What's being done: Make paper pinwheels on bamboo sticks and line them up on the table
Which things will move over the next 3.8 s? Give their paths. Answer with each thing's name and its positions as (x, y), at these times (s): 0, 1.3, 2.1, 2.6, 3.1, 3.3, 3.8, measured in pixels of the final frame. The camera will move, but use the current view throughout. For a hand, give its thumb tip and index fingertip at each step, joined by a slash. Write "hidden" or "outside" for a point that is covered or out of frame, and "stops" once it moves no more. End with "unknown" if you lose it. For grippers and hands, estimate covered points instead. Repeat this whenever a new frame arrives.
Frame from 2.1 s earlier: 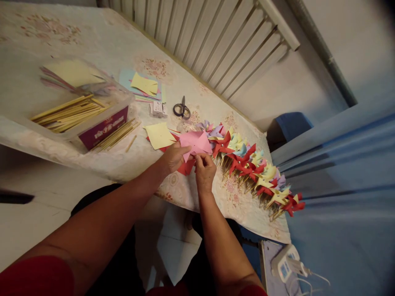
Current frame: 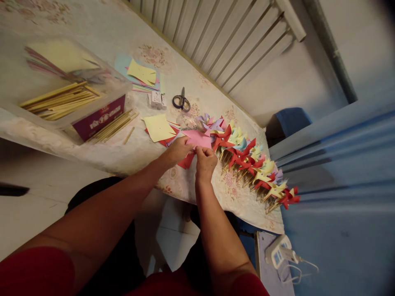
left hand: (194, 147)/(187, 147) (196, 153)/(197, 150) (197, 140)/(194, 140) (197, 143)/(191, 149) (197, 140)/(192, 143) (197, 139)/(192, 142) (197, 142)/(192, 146)
right hand: (199, 146)/(196, 150) (200, 147)/(201, 148) (205, 140)/(207, 138) (198, 140)/(201, 139) (205, 145)/(205, 146) (210, 157)/(212, 152) (198, 152)/(195, 150)

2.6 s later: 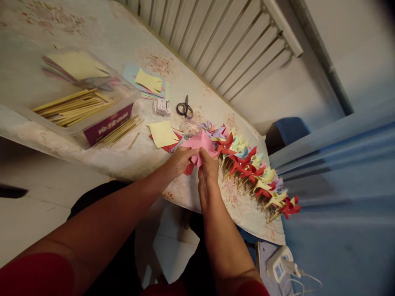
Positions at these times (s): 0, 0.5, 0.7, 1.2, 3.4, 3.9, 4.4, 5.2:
pink paper pinwheel: (201, 146) (199, 146) (198, 146) (201, 146) (205, 153) (205, 159) (211, 152) (205, 149)
right hand: (202, 147)/(204, 146) (209, 152)/(208, 153) (213, 164)/(215, 159) (202, 159)/(199, 157) (215, 153)/(214, 158) unknown

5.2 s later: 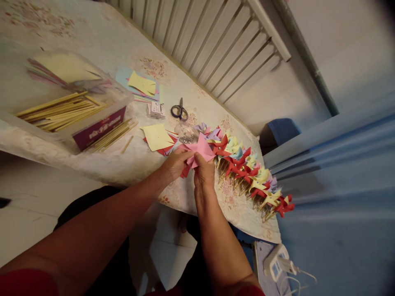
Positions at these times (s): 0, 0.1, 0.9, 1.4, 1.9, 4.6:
pink paper pinwheel: (200, 151) (200, 151) (198, 152) (199, 150) (199, 150) (200, 162)
left hand: (198, 153)/(191, 159) (198, 154)/(191, 159) (194, 153)/(188, 158) (195, 155)/(189, 158) (195, 155)/(187, 158) (197, 164)/(191, 163)
right hand: (196, 152)/(199, 148) (195, 152)/(200, 147) (199, 166)/(197, 161) (198, 158)/(197, 160) (199, 157)/(197, 161) (199, 163)/(202, 166)

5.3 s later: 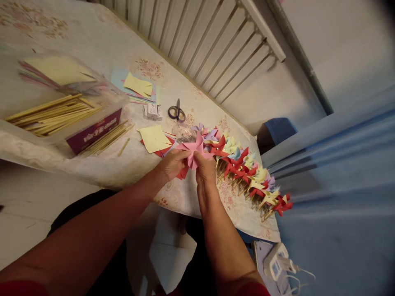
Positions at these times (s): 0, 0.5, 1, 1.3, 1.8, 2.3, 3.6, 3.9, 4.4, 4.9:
pink paper pinwheel: (196, 151) (192, 151) (190, 152) (190, 153) (190, 151) (190, 150) (186, 147) (163, 135) (156, 129) (158, 128)
left hand: (193, 153)/(189, 158) (191, 153)/(185, 159) (191, 150)/(183, 153) (191, 152)/(182, 155) (190, 155)/(179, 158) (190, 154)/(182, 159) unknown
right hand: (195, 151)/(197, 150) (193, 151)/(193, 151) (198, 168)/(198, 162) (194, 162)/(191, 162) (194, 156)/(192, 160) (194, 154)/(194, 161) (192, 152)/(192, 156) (198, 132)/(195, 134) (186, 133)/(182, 132) (184, 134)/(182, 134)

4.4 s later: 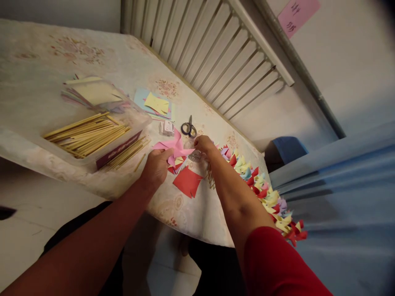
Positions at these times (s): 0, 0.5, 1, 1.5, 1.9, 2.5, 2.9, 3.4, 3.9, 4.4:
pink paper pinwheel: (175, 148) (177, 147) (178, 148) (189, 156) (203, 166) (209, 169) stops
small metal thumbtack: hidden hidden (194, 137) (205, 202) (206, 202) hidden hidden hidden hidden hidden
left hand: (178, 148)/(175, 152) (179, 149)/(174, 155) (181, 149)/(175, 154) (191, 157)/(184, 163) (203, 168)/(199, 170) (208, 170)/(205, 174) (213, 172)/(208, 176) stops
right hand: (198, 149)/(194, 147) (196, 149)/(194, 150) (199, 142)/(195, 143) (207, 201)/(204, 204) (208, 203)/(206, 206) (207, 203)/(204, 204) (206, 203)/(204, 203) (207, 202)/(205, 203) (206, 202)/(204, 204) (208, 204)/(203, 207)

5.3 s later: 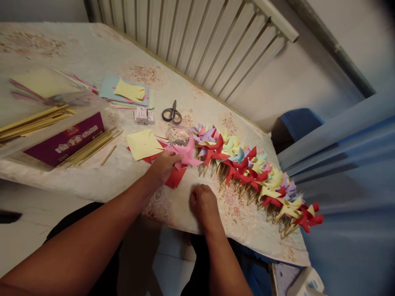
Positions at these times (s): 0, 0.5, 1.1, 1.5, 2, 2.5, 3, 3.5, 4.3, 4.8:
pink paper pinwheel: (186, 155) (186, 156) (193, 160) (195, 160) (195, 160) (195, 161) (197, 162) (195, 163) stops
small metal thumbtack: hidden (197, 193) (194, 166) (194, 166) (194, 166) (194, 167) hidden hidden hidden hidden
left hand: (186, 156)/(182, 160) (189, 158)/(183, 163) (194, 163)/(188, 167) (193, 164)/(189, 169) unknown
right hand: (195, 193)/(193, 195) (199, 193)/(195, 196) (196, 166)/(193, 169) (197, 165)/(195, 168) (197, 165)/(195, 169) (198, 166)/(195, 171) (197, 167)/(194, 172) (195, 168)/(192, 173) stops

